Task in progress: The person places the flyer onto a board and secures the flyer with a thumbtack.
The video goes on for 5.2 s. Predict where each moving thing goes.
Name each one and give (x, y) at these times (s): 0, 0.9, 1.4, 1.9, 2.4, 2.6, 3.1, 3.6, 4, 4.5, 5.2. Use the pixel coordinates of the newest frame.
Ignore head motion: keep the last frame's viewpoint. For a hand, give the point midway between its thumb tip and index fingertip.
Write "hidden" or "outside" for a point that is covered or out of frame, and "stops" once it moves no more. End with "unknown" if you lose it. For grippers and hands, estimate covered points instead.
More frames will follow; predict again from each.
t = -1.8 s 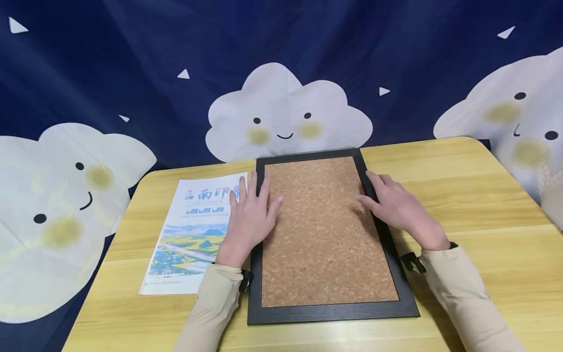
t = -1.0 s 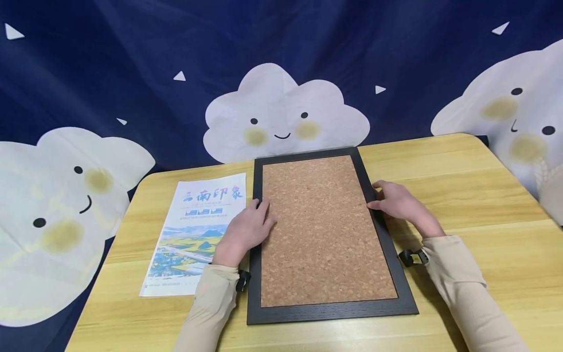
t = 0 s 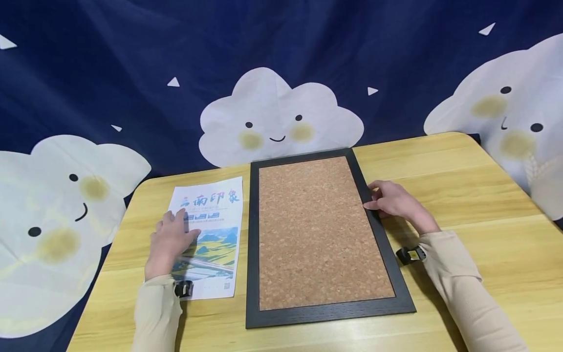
printed flyer with landscape picture: (196, 238) (196, 238) (196, 238) (196, 238) (196, 238) (196, 238) (196, 238) (203, 235) (209, 233) (208, 221) (200, 190)
left hand: (187, 221) (185, 225) (186, 225) (186, 224) (186, 224) (186, 224) (186, 224) (183, 222) (170, 211) (167, 196) (152, 185)

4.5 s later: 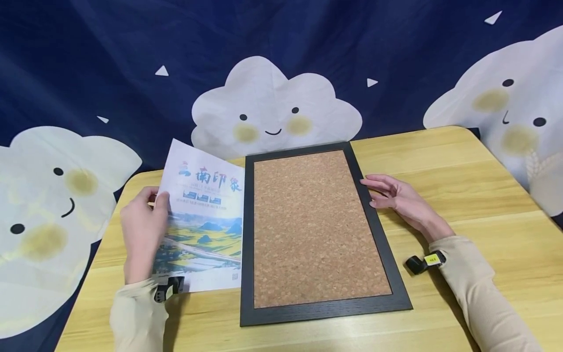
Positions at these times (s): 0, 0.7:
printed flyer with landscape picture: (201, 219) (192, 188)
left hand: (158, 192) (141, 181)

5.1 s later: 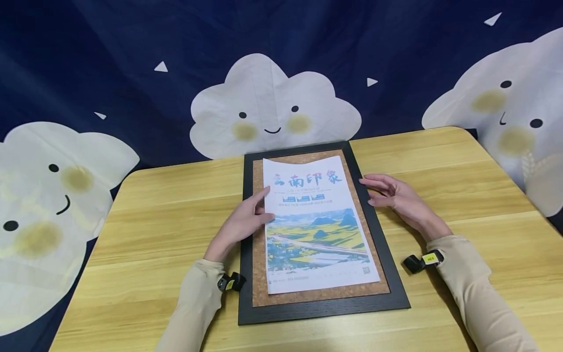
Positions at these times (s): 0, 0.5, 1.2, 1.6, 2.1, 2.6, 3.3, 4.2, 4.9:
left hand: (270, 200) (267, 201) (267, 210) (266, 213) (265, 214) (270, 218) (274, 232) (277, 241) (272, 236)
right hand: (365, 188) (365, 189) (366, 189) (366, 189) (366, 189) (366, 189) (366, 189) (372, 181) (410, 167)

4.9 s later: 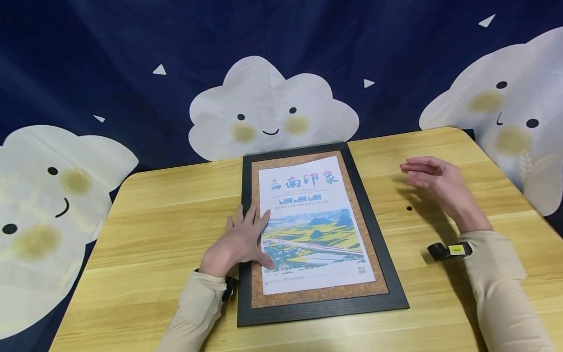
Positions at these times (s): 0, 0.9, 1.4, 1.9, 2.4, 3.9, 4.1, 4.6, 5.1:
small black thumbtack: (409, 208) (409, 208) (409, 208) (409, 208) (409, 208) (407, 209) (406, 209) (403, 199) (398, 189)
right hand: (407, 167) (446, 169) (434, 181) (424, 188) (418, 194) (408, 214) (408, 214) (405, 202) (400, 186)

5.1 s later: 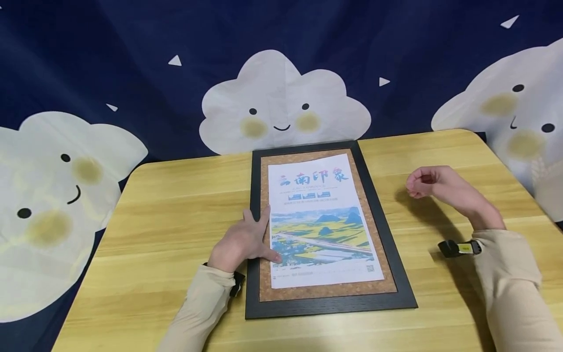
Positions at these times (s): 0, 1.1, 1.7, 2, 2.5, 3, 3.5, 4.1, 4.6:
small black thumbtack: (408, 190) (344, 172) (335, 173) (333, 172) (329, 174) (327, 175) (327, 176) (320, 175) (313, 172)
right hand: (411, 186) (345, 167) (335, 167) (332, 168) (329, 171) (327, 174) (325, 175) (320, 173) (313, 168)

